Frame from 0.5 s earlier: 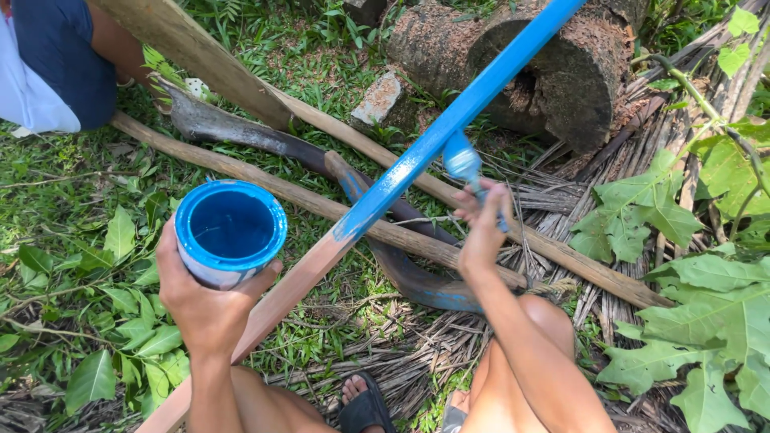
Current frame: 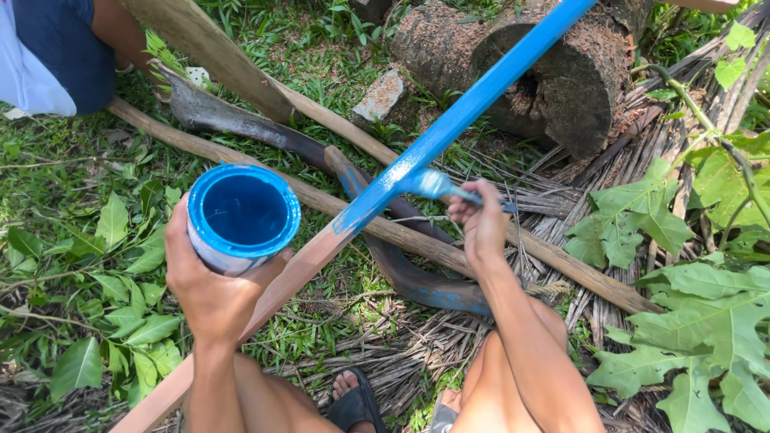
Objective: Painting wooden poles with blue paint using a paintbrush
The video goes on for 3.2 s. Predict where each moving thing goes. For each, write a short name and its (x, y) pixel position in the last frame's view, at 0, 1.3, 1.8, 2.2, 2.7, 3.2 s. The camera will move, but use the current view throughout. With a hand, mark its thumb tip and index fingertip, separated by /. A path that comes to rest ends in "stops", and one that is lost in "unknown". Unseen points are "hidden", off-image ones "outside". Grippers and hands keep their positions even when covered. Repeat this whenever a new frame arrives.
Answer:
open can of blue paint: (242, 219) (239, 219) (241, 217) (236, 218) (227, 217) (215, 221)
small paintbrush: (455, 192) (436, 213) (471, 178) (427, 215) (361, 278) (391, 232)
left hand: (285, 253)/(190, 197) (282, 253)/(185, 199) (281, 248)/(184, 198) (273, 252)/(179, 199) (267, 254)/(170, 201) (254, 259)/(155, 206)
right hand: (479, 184)/(464, 190) (456, 200)/(443, 209) (498, 175)/(483, 180) (435, 212)/(429, 217) (361, 276)/(362, 280) (384, 239)/(387, 246)

